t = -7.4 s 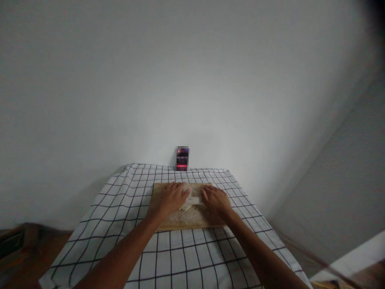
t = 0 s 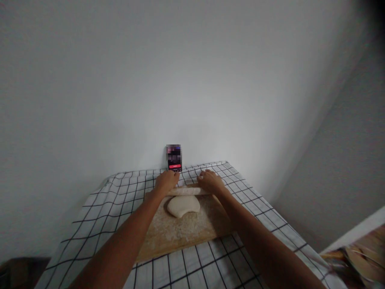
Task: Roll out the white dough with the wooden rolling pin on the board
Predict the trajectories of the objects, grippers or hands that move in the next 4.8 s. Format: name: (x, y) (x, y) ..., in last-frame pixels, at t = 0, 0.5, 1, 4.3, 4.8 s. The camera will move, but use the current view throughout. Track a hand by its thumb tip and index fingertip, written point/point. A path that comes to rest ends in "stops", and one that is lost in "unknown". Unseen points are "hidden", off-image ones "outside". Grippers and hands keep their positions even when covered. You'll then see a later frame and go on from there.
wooden rolling pin: (186, 191) (188, 194) (188, 202) (175, 220) (177, 223)
right hand: (200, 177)/(201, 178) (202, 186)/(202, 186) (204, 197)/(205, 203) (188, 215)/(192, 203) (190, 234)/(197, 221)

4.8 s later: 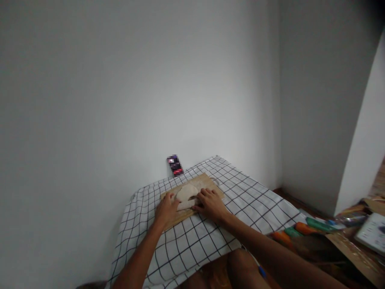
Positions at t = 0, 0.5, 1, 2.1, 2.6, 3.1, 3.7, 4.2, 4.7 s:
wooden rolling pin: (185, 206) (185, 209) (185, 196) (187, 193) (188, 193) (186, 195) (186, 195) (187, 191) (186, 189)
right hand: (193, 208)/(197, 201) (192, 212)/(199, 202) (191, 184)/(197, 184) (191, 179)/(193, 180) (192, 179)/(194, 182) (196, 184)/(197, 186) (195, 185)/(198, 187) (193, 178)/(195, 180) (192, 173)/(194, 175)

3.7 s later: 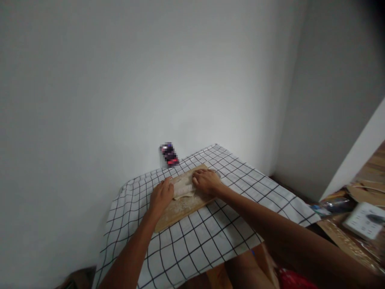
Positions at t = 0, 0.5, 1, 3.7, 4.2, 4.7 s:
wooden rolling pin: (182, 189) (183, 184) (182, 181) (186, 180) (184, 182) (182, 183)
left hand: (170, 185)/(171, 178) (169, 175)/(171, 176) (167, 172)/(167, 176) unknown
right hand: (193, 178)/(195, 179) (191, 170)/(192, 171) (189, 163)/(190, 166) (191, 166)/(194, 169) stops

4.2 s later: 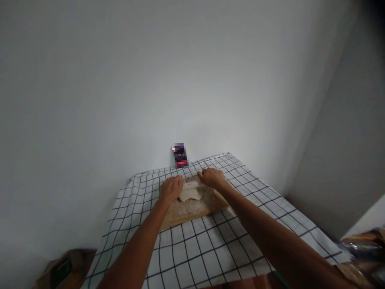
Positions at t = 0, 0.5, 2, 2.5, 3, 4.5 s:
right hand: (200, 172)/(204, 176) (198, 171)/(202, 174) (200, 169)/(203, 171) (202, 173)/(204, 175) (204, 182)/(205, 185) (199, 168)/(202, 170)

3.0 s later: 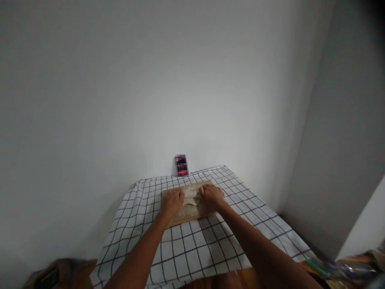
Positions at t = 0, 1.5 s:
right hand: (202, 189)/(203, 193) (198, 177)/(201, 180)

